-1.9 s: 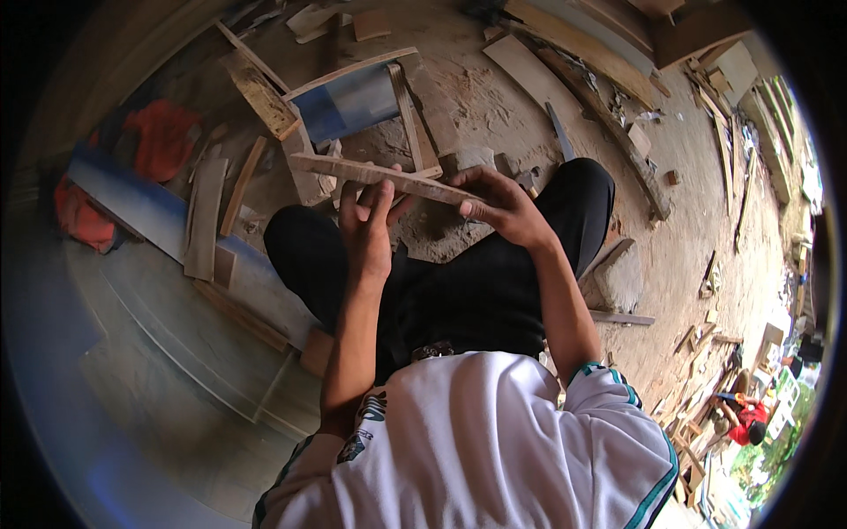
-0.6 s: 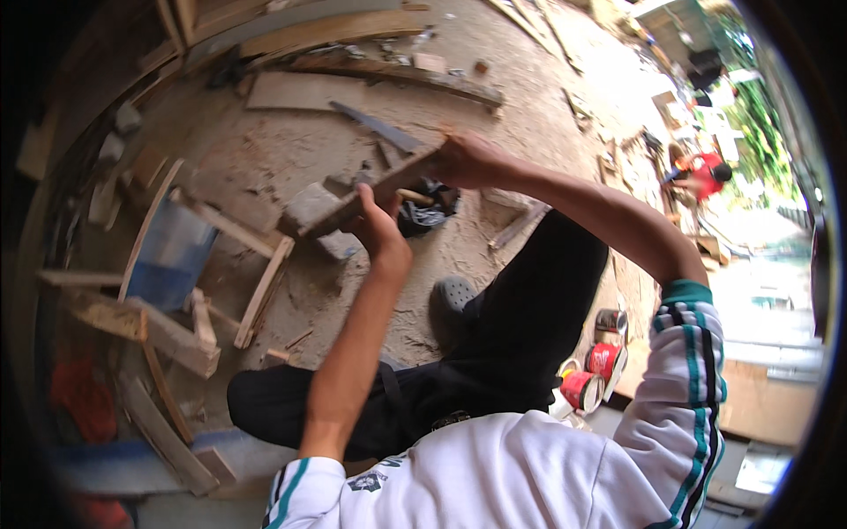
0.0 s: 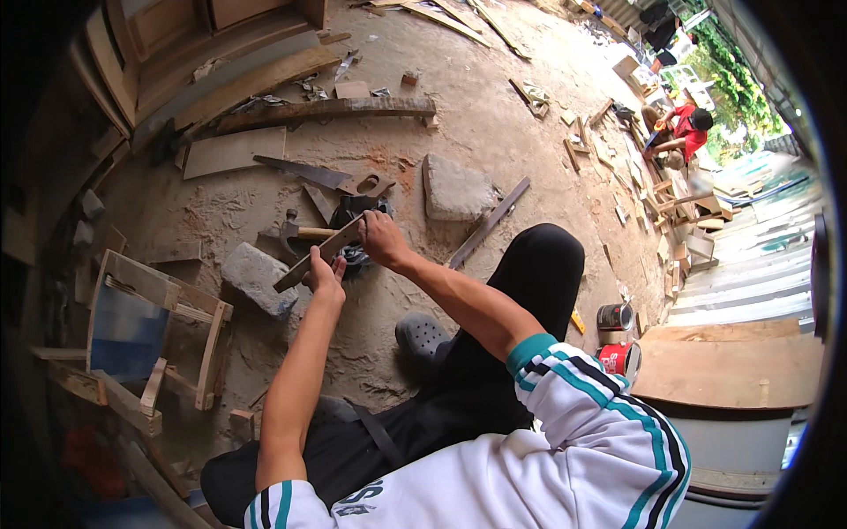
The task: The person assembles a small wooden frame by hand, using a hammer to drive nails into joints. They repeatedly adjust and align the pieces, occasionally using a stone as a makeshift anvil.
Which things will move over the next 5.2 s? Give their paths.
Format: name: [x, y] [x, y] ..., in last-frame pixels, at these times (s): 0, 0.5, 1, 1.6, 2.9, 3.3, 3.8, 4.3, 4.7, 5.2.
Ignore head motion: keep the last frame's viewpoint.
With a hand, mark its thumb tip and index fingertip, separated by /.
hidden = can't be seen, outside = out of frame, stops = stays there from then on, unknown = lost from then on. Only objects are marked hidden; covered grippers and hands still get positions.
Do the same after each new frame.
long narrow wooden slat: [324, 251] [288, 282] [274, 297] [257, 298] [255, 303] stops
claw hammer with wooden handle: [310, 233] [310, 233] [310, 233] [295, 241] [248, 274] [247, 279] [248, 280] [257, 266] [273, 242] [276, 248]
left hand: [312, 245]/[315, 261] [300, 264]/[310, 276] [282, 305]/[260, 297] [265, 306]/[247, 310] [262, 304]/[254, 321] [261, 304]/[254, 320] [262, 303]/[255, 320] [259, 302]/[253, 320] [244, 293]/[259, 322] [246, 298]/[252, 325]
right hand: [358, 222]/[365, 219] [320, 239]/[330, 241] [298, 261]/[308, 258] [330, 247]/[331, 232] [291, 266]/[292, 252] [289, 267]/[292, 256] [292, 270]/[294, 259] [295, 265]/[296, 251] [298, 241]/[306, 237] [298, 249]/[307, 241]

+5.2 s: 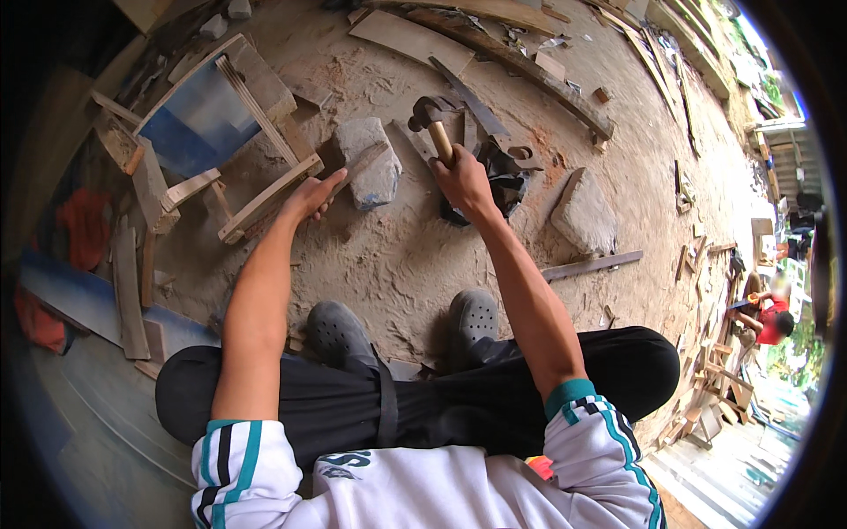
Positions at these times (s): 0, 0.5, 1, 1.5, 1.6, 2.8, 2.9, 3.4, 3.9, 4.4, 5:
long narrow wooden slat: [348, 175] [352, 170] [355, 169] [354, 168] [359, 168] [331, 193] [330, 195] [330, 194] [332, 191] stops
claw hammer with wooden handle: [439, 138] [410, 147] [410, 152] [403, 152] [403, 158] [393, 168] [392, 154] [390, 145] [393, 147] [404, 156] [400, 155]
left hand: [346, 170]/[331, 198] [362, 170]/[315, 176] [362, 172]/[322, 174] [356, 177]/[319, 174] [357, 177]/[319, 174] [338, 206]/[314, 200] [337, 207]/[313, 202] [338, 204]/[314, 203] [340, 203]/[315, 201] [342, 202]/[317, 202] [353, 200]/[323, 199]
right hand: [433, 161]/[444, 160] [411, 171]/[422, 165] [413, 178]/[424, 170] [410, 177]/[417, 166] [412, 179]/[419, 169] [404, 193]/[411, 183] [398, 183]/[407, 172] [394, 176]/[404, 168] [394, 176]/[406, 169] [409, 185]/[418, 175] [398, 177]/[411, 168]

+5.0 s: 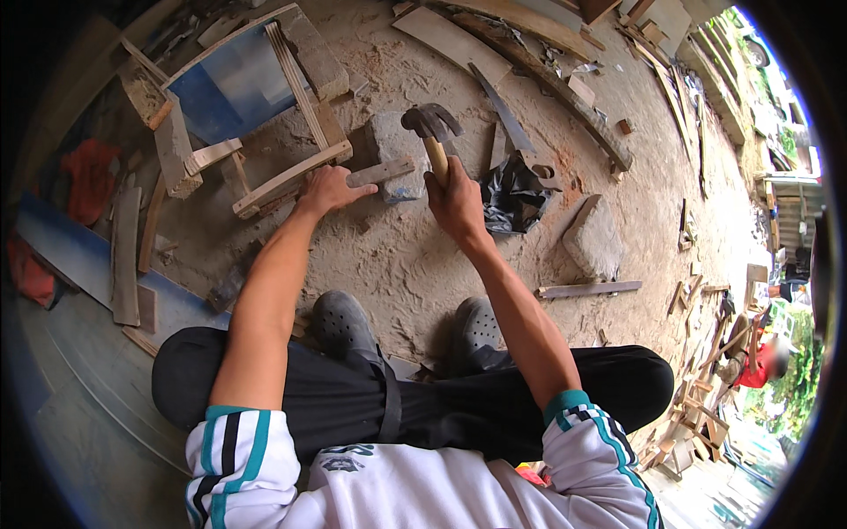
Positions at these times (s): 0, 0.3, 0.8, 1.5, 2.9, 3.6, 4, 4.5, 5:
long narrow wooden slat: [360, 177] [372, 162] [388, 172] [388, 171] [390, 171] [306, 175] [205, 103] [233, 84] [220, 75]
claw hammer with wooden handle: [435, 155] [460, 152] [478, 173] [467, 164] [476, 202] [440, 225] [438, 210] stops
left hand: [377, 191]/[344, 186] [390, 174]/[361, 169] [403, 186]/[366, 180] [404, 184]/[366, 182] [406, 183]/[370, 177] [317, 199]/[280, 175] [212, 134]/[178, 121] [244, 99]/[208, 94] [234, 88]/[202, 94]
right hand: [430, 176]/[445, 170] [449, 175]/[463, 173] [466, 194]/[476, 189] [460, 187]/[469, 180] [465, 221]/[475, 219] [438, 225]/[452, 217] [400, 156]/[406, 149] [351, 101]/[360, 81] [341, 96]/[349, 82]

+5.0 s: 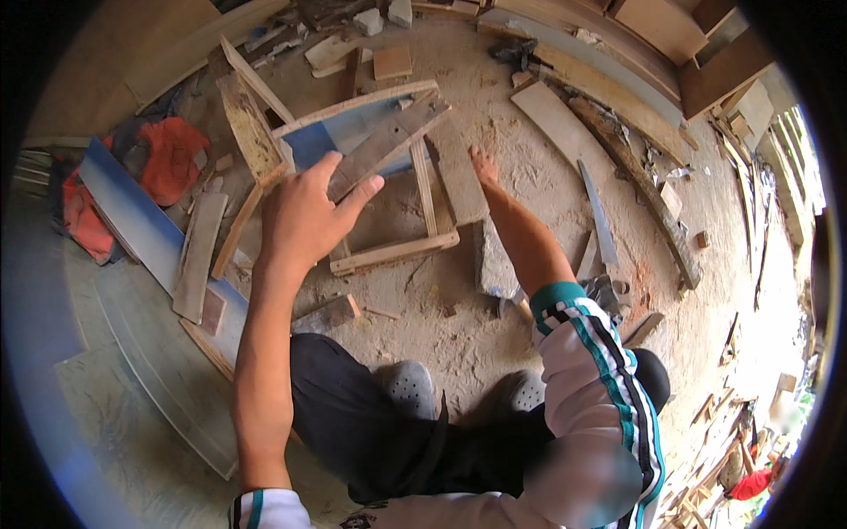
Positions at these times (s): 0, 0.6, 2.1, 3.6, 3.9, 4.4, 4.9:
long narrow wooden slat: [375, 151] [436, 146] [322, 370] [441, 146] [445, 141] [404, 170] [374, 171]
thick dark wood block: [326, 315] [326, 315] [320, 318] [484, 181] [486, 188] [477, 190] [479, 185]
left hand: [392, 180]/[349, 159] [435, 174]/[397, 142] [331, 387]/[301, 374] [467, 195]/[415, 154] [471, 183]/[425, 149] [418, 204]/[387, 150] [395, 206]/[356, 159]
right hand: [469, 161]/[479, 147] [498, 211]/[493, 191] [359, 319]/[337, 297] [471, 198]/[475, 151] [463, 213]/[470, 174] [464, 210]/[471, 165] [466, 212]/[478, 166]

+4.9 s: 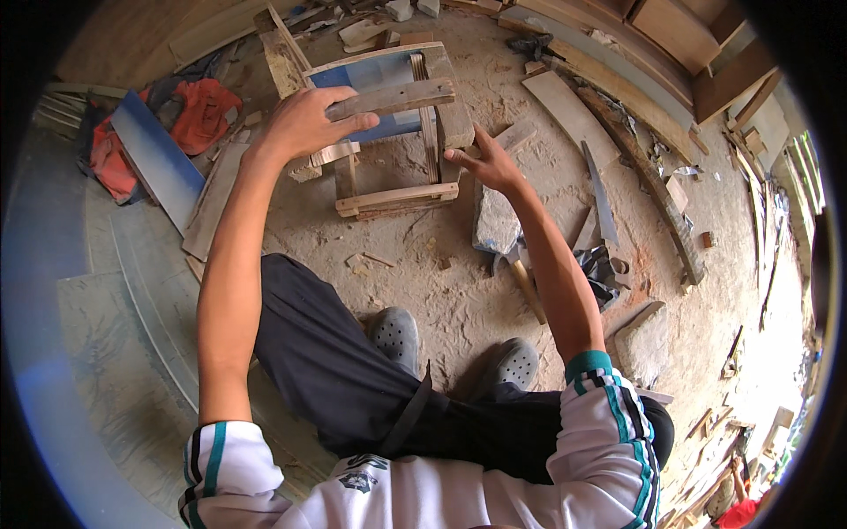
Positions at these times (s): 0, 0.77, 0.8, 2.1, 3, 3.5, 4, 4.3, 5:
long narrow wooden slat: [364, 103] [380, 121] [380, 120] [463, 212] [461, 225] stops
claw hammer with wooden handle: [521, 279] [521, 279] [521, 279] [521, 279] [526, 268] [563, 241] [554, 228] [551, 228] [570, 232]
thick dark wood block: [455, 126] [460, 132] [461, 132] [582, 226] [588, 217] stops
left hand: [377, 126]/[351, 99] [391, 140]/[367, 112] [392, 140]/[367, 113] [472, 201]/[454, 228] [475, 238]/[453, 227] [474, 242]/[448, 228] [472, 242]/[445, 231] [473, 242]/[445, 229] [469, 240]/[441, 223]
right hand: [446, 155]/[461, 122] [441, 156]/[448, 129] [441, 156]/[448, 129] [604, 228]/[608, 246] [527, 283]/[538, 279] [564, 240]/[551, 259] [552, 228]/[532, 245] [554, 229]/[534, 246] [556, 232]/[537, 252]

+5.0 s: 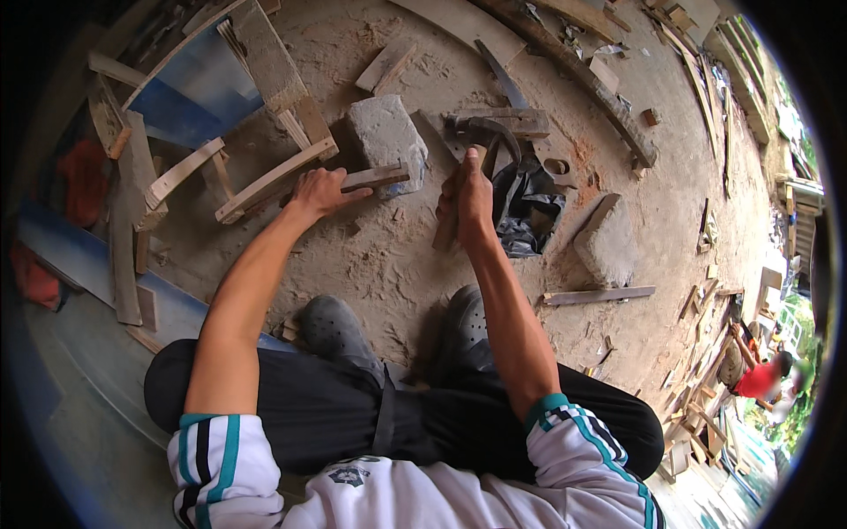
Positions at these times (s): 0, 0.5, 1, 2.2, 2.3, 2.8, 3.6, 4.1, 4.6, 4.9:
long narrow wooden slat: [352, 181] [350, 184] [353, 178] [352, 181] [353, 178] [353, 179] [349, 169] [199, 147] [195, 103] [199, 109]
claw hammer with wooden handle: [472, 159] [441, 166] [456, 151] [441, 179] [456, 172] [440, 173] [480, 139] [393, 141] [385, 145] [383, 148]
left hand: [369, 193]/[335, 184] [367, 197]/[332, 188] [372, 192]/[337, 185] [371, 194]/[335, 184] [375, 192]/[338, 182] [373, 190]/[335, 183] [356, 175]/[330, 169] [208, 167]/[190, 144] [211, 111]/[196, 91] [199, 102]/[206, 91]
right hand: [464, 154]/[449, 184] [435, 154]/[433, 187] [450, 143]/[441, 172] [439, 163]/[437, 192] [448, 157]/[439, 185] [441, 148]/[432, 180] [455, 134]/[471, 158] [383, 139]/[401, 148] stops

